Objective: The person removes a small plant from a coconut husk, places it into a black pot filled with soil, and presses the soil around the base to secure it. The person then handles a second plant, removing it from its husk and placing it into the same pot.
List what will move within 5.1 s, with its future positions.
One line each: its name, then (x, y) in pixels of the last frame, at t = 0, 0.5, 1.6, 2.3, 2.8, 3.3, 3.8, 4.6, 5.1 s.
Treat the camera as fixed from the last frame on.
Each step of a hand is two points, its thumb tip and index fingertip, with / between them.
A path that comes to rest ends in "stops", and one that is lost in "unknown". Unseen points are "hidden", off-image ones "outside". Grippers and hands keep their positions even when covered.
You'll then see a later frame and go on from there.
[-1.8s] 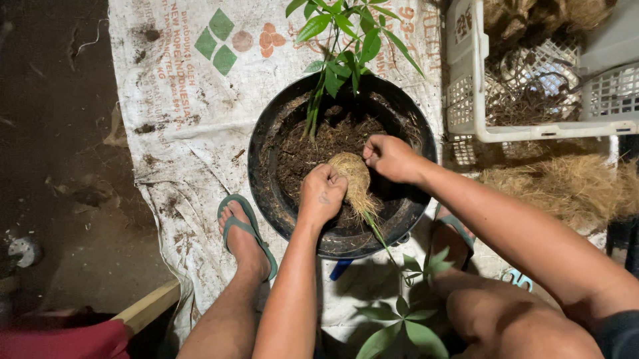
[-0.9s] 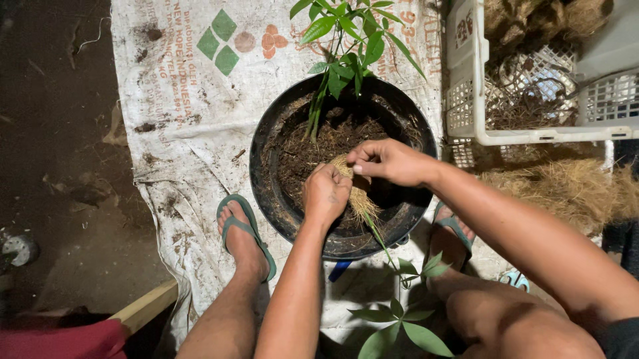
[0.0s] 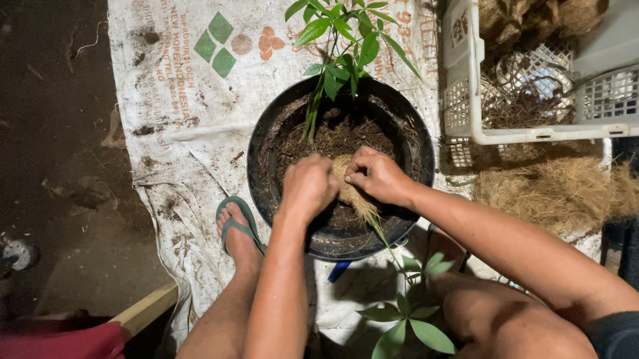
left hand: (331, 179)/(329, 177) (337, 167)/(337, 169) (350, 166)/(350, 167) (348, 168)/(344, 168) (349, 166)/(348, 165) (352, 169)/(350, 162) (351, 168)/(352, 164) (347, 172)/(338, 155) (349, 174)/(341, 155)
right hand: (348, 178)/(352, 176) (349, 172)/(352, 169) (358, 156)/(357, 155) (363, 163)/(365, 158) (360, 180)/(357, 174) (363, 159)/(363, 157) (359, 169)/(356, 164) (365, 188)/(360, 182) (357, 173)/(357, 169)

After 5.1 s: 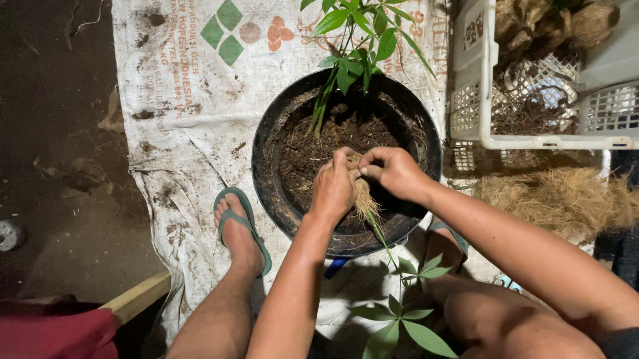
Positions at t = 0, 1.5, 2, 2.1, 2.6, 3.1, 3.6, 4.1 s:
seedling with coconut-fiber-wrapped root ball: (361, 185) (362, 186) (362, 183) (362, 181) (361, 176) (361, 173) (353, 174) (348, 171)
left hand: (355, 172)/(348, 152) (368, 178)/(359, 171) (356, 174)/(354, 172) (357, 173)/(352, 172) (352, 170)/(354, 167) (347, 173)/(349, 166) (338, 169)/(325, 150) (327, 155)/(334, 147)
right hand: (363, 171)/(363, 167) (364, 170)/(366, 176) (368, 166)/(366, 165) (368, 165)/(367, 163) (369, 161)/(366, 142) (383, 173)/(374, 143) (384, 181)/(352, 145) (349, 193)/(339, 142)

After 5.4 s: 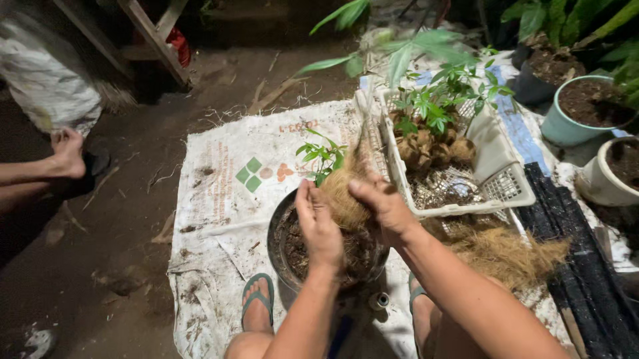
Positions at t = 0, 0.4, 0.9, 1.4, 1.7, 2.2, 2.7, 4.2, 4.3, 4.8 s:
seedling with coconut-fiber-wrapped root ball: (344, 197) (337, 189) (344, 190) (336, 201) (335, 206) (335, 197) (341, 198) (324, 202) (330, 206) (334, 212)
left hand: (319, 194)/(307, 183) (311, 195)/(304, 182) (323, 202)/(315, 177) (301, 199)/(323, 180) (299, 199)/(331, 187) (299, 194)/(313, 179) (307, 191)/(310, 172) (286, 195)/(311, 183) (293, 194)/(307, 189) (296, 193)/(322, 188)
right hand: (354, 184)/(348, 171) (342, 178)/(359, 161) (354, 184)/(348, 174) (336, 203)/(343, 175) (347, 197)/(339, 176) (339, 193)/(341, 176) (363, 183)/(351, 178) (332, 214)/(338, 174) (349, 201)/(340, 171) (357, 177)/(338, 181)

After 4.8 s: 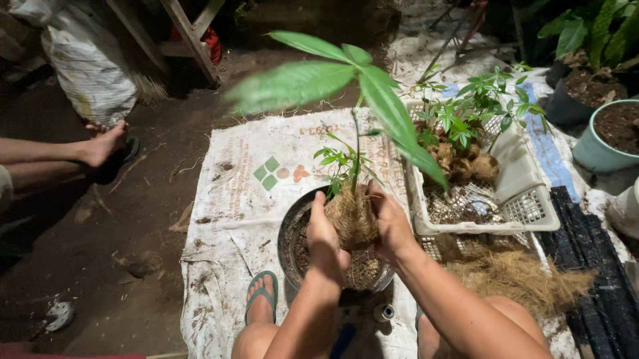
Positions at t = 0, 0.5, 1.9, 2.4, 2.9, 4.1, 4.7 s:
seedling with coconut-fiber-wrapped root ball: (352, 216) (362, 211) (357, 208) (364, 225) (356, 204) (360, 207) (354, 207)
left hand: (316, 194)/(342, 192) (326, 200)/(340, 190) (331, 196)/(345, 201) (317, 191)/(356, 181) (320, 203)/(323, 178) (335, 213)/(333, 197) (318, 205)/(341, 191)
right hand: (379, 184)/(359, 186) (387, 182)/(369, 182) (344, 216)/(352, 184) (361, 227)/(352, 205) (361, 197)/(357, 176) (355, 208)/(350, 187) (350, 215)/(352, 179)

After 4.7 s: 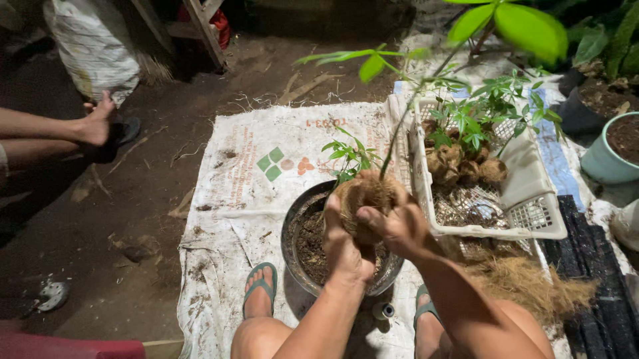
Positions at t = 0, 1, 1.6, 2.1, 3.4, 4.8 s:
seedling with coconut-fiber-wrapped root ball: (366, 204) (365, 205) (376, 209) (365, 204) (363, 203) (346, 216)
left hand: (330, 200)/(353, 188) (352, 197)/(346, 178) (337, 194)/(353, 186) (402, 214)/(372, 178) (402, 220)/(370, 172) (394, 229)/(374, 185)
right hand: (363, 213)/(365, 176) (398, 200)/(392, 174) (396, 195)/(380, 185) (402, 183)/(382, 181) (410, 186)/(389, 179) (368, 250)/(386, 196)

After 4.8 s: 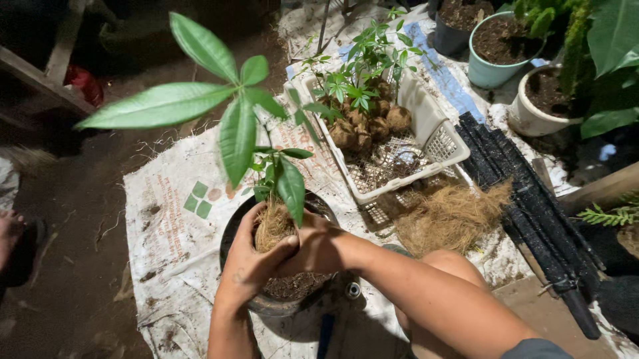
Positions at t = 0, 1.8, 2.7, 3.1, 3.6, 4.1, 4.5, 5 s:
seedling with coconut-fiber-wrapped root ball: (276, 229) (405, 131) (405, 141) (399, 148) stops
left hand: (293, 242)/(264, 204) (244, 261)/(236, 252) (174, 238)/(161, 231) (146, 263)/(167, 272) (235, 286)/(198, 266) (241, 288)/(224, 268) (236, 299)/(200, 278) (122, 278)/(106, 267)
right hand: (271, 278)/(279, 209) (394, 139)/(431, 135) (400, 139)/(429, 135) (428, 200)/(432, 205) (504, 276)/(515, 268) (504, 299)/(509, 292) (487, 202)/(491, 196) (273, 234)/(279, 227)

